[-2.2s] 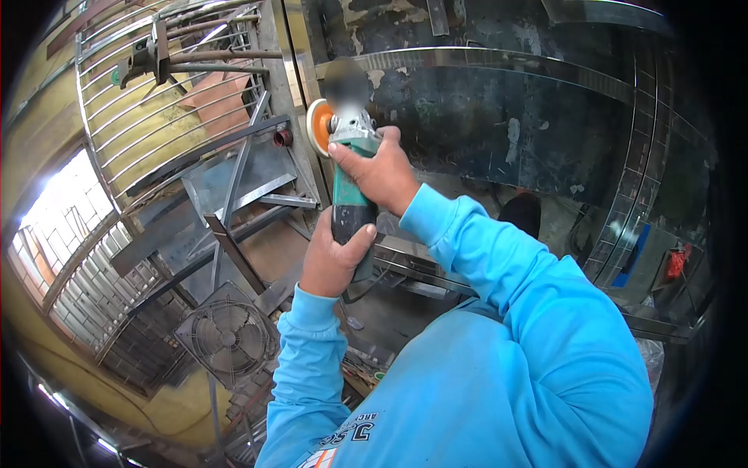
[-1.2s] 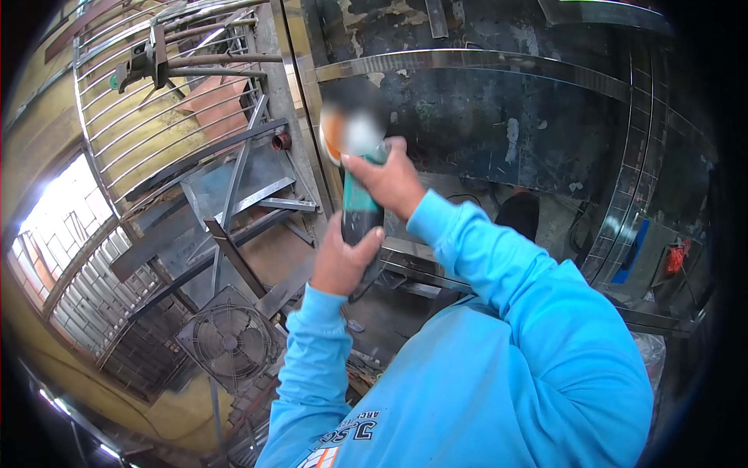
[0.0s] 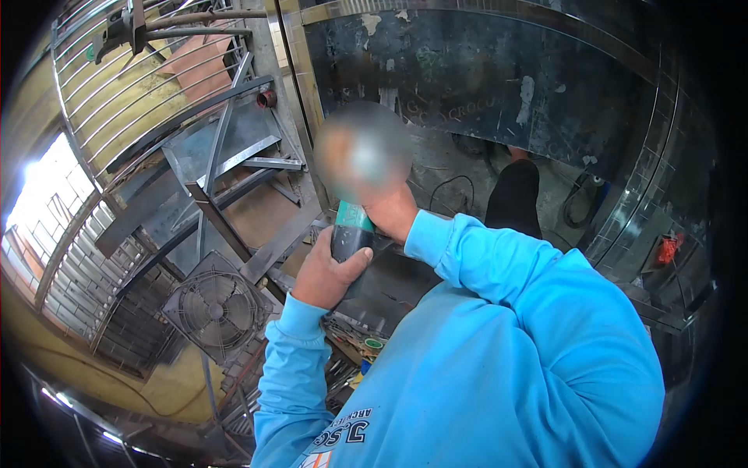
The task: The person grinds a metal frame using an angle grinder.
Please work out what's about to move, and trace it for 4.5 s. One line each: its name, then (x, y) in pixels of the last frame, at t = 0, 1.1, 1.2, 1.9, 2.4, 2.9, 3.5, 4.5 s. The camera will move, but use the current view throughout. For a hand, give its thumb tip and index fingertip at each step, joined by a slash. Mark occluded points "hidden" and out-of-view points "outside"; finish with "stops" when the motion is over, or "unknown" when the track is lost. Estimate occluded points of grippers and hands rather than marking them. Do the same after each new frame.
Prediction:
green angle grinder with orange polishing disc: (355, 199) (339, 247) (338, 241) (343, 216) (331, 301) (347, 347) (343, 379) (372, 369)
left hand: (370, 254)/(348, 236) (335, 305)/(309, 270) (335, 298)/(309, 262) (336, 260)/(314, 238) (338, 348)/(313, 328) (373, 377)/(352, 362) (381, 387)/(365, 370) (399, 354)/(397, 353)
right hand: (347, 176)/(383, 173) (348, 232)/(370, 244) (351, 225)/(367, 246) (353, 190)/(374, 237) (319, 282)/(356, 301) (331, 353)/(357, 310) (333, 388)/(332, 370) (354, 380)/(357, 359)

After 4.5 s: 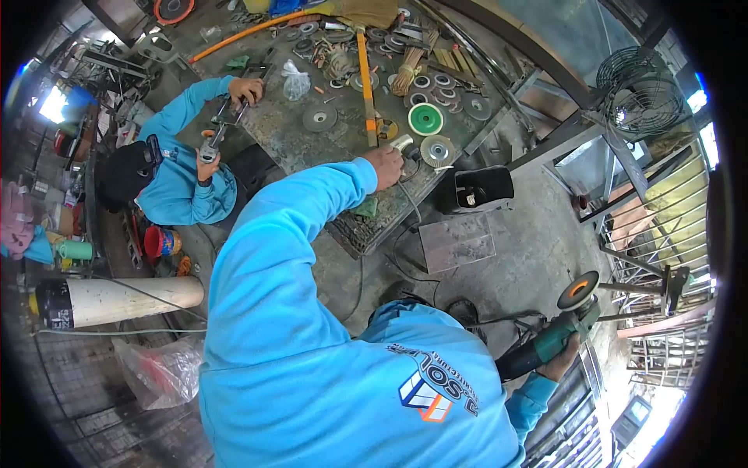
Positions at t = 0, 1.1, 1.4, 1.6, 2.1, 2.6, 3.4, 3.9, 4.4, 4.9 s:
green angle grinder with orange polishing disc: (554, 337) (540, 337) (537, 324) (528, 310) (509, 278) (509, 277) (525, 312) (525, 305) (537, 325) (538, 333)
green polishing compound block: (366, 207) (366, 207) (373, 210) (405, 219) (465, 229) (478, 229) (376, 221) (402, 221) (379, 217) (358, 213)
left hand: (390, 174)/(390, 169) (373, 221)/(369, 198) (372, 218)/(371, 194) (403, 208)/(409, 214) (466, 231)/(470, 218) (482, 243)/(480, 221) (376, 230)/(371, 205) (407, 205)/(400, 212) (395, 198)/(398, 185) (386, 161)/(383, 152)
right hand: (578, 336)/(565, 317) (567, 335)/(557, 316) (546, 320)/(559, 297) (521, 309)/(555, 283) (492, 283)/(533, 260) (491, 283)/(532, 263) (543, 314)/(530, 292) (531, 294)/(544, 282) (548, 319)/(559, 305) (550, 325)/(560, 311)

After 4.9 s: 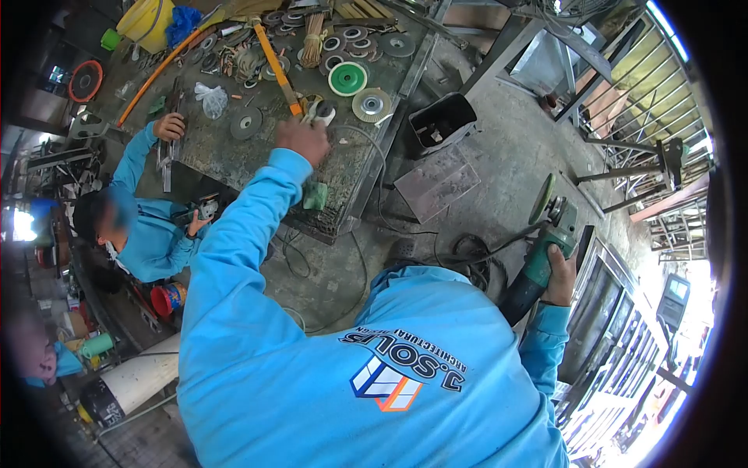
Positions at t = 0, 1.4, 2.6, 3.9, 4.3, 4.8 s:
green angle grinder with orange polishing disc: (542, 257) (531, 249) (545, 237) (588, 316) (588, 317) (597, 328)
white power strip: (317, 116) (316, 129) (312, 140) stops
left hand: (318, 138)/(313, 130) (292, 149)/(300, 139) (479, 270)/(485, 255) (584, 339)/(573, 321) (579, 341)/(571, 321) (576, 348)/(581, 320)
right hand: (552, 246)/(560, 225) (544, 230)/(545, 221) (557, 228)/(569, 222) (596, 320)/(585, 309) (601, 318)/(590, 308) (611, 328)/(597, 336)

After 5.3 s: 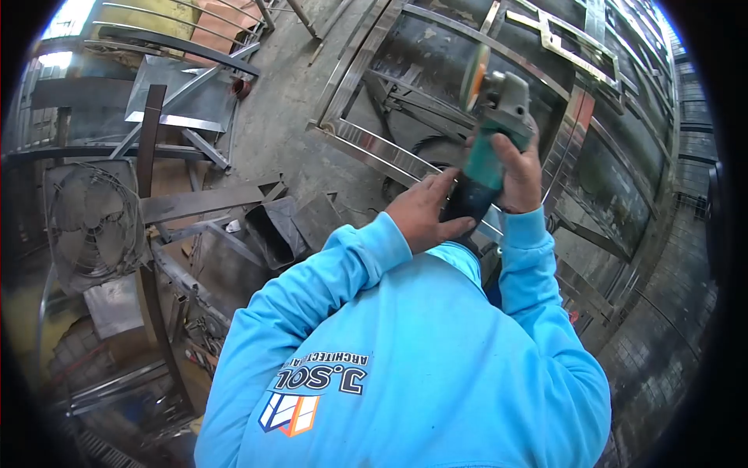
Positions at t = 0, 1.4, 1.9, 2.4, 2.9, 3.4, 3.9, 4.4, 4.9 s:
green angle grinder with orange polishing disc: (490, 150) (386, 222) (285, 256) (293, 227) (322, 165) (307, 98) (354, 83) (370, 100) (379, 105)
left hand: (465, 227)/(452, 170) (340, 106)/(351, 95) (354, 96)/(362, 92) (236, 198)/(292, 198) (262, 131)/(293, 129) (298, 97)/(304, 114) (372, 85)/(383, 88) (386, 110)/(389, 109) (402, 114)/(402, 112)
right hand: (496, 139)/(506, 108) (395, 211)/(435, 242) (284, 268)/(318, 278) (287, 236)/(315, 248) (294, 146)/(323, 155) (285, 78)/(303, 100) (346, 63)/(342, 90) (377, 74)/(365, 105) (382, 90)/(374, 110)

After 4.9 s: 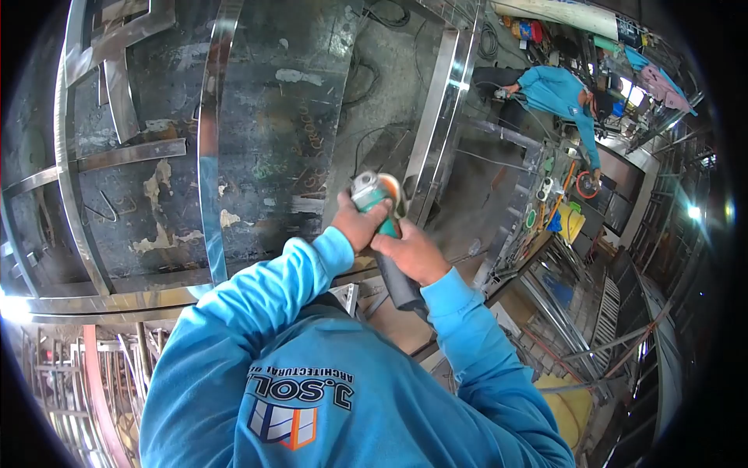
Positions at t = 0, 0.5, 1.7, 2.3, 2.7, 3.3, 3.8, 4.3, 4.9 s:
green angle grinder with orange polishing disc: (385, 229) (411, 190) (435, 79) (428, 76) (420, 89) (424, 92) (418, 92) stops
left hand: (390, 203)/(349, 190) (419, 166)/(374, 141) (438, 41)/(410, 46) (433, 38)/(406, 46) (426, 54)/(399, 60) (439, 60)/(395, 58) (435, 73)/(393, 46) (432, 76)/(392, 40) (432, 75)/(394, 40)
right hand: (376, 240)/(386, 230) (401, 207)/(421, 193) (415, 74)/(439, 86) (411, 69)/(439, 83) (405, 91)/(435, 98) (409, 99)/(424, 107) (401, 102)/(418, 106) (403, 102)/(418, 95) (403, 99)/(420, 94)

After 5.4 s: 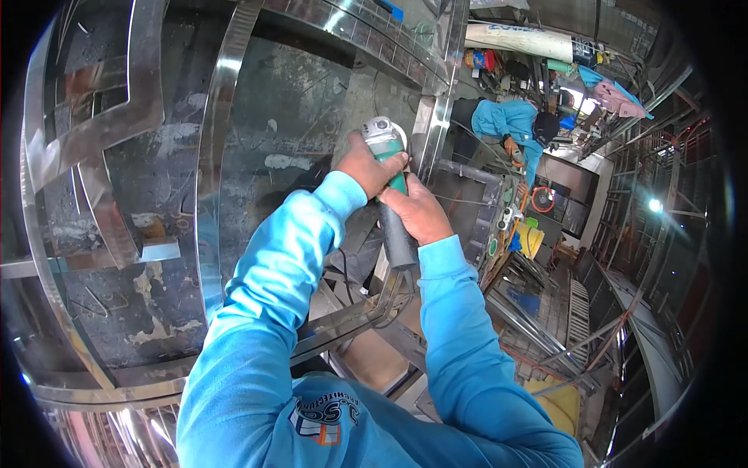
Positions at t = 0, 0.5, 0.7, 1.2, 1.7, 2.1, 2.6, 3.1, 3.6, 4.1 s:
green angle grinder with orange polishing disc: (392, 178) (392, 174) (397, 175) (405, 186) (398, 272) (461, 341) (474, 379) (464, 356) (473, 343) (481, 300)
left hand: (403, 159)/(358, 138) (405, 155)/(363, 134) (405, 156)/(364, 139) (417, 169)/(374, 146) (408, 255)/(359, 236) (471, 344)/(453, 308) (435, 403)/(449, 374) (431, 386)/(435, 361) (429, 366)/(424, 350) (454, 325)/(451, 305)
right hand: (384, 191)/(386, 183) (385, 188)/(397, 179) (390, 194)/(406, 179) (397, 209)/(413, 195) (393, 300)/(403, 278) (460, 358)/(457, 334) (484, 389)/(477, 373) (478, 361)/(470, 343) (501, 367)/(488, 326) (504, 310)/(493, 283)

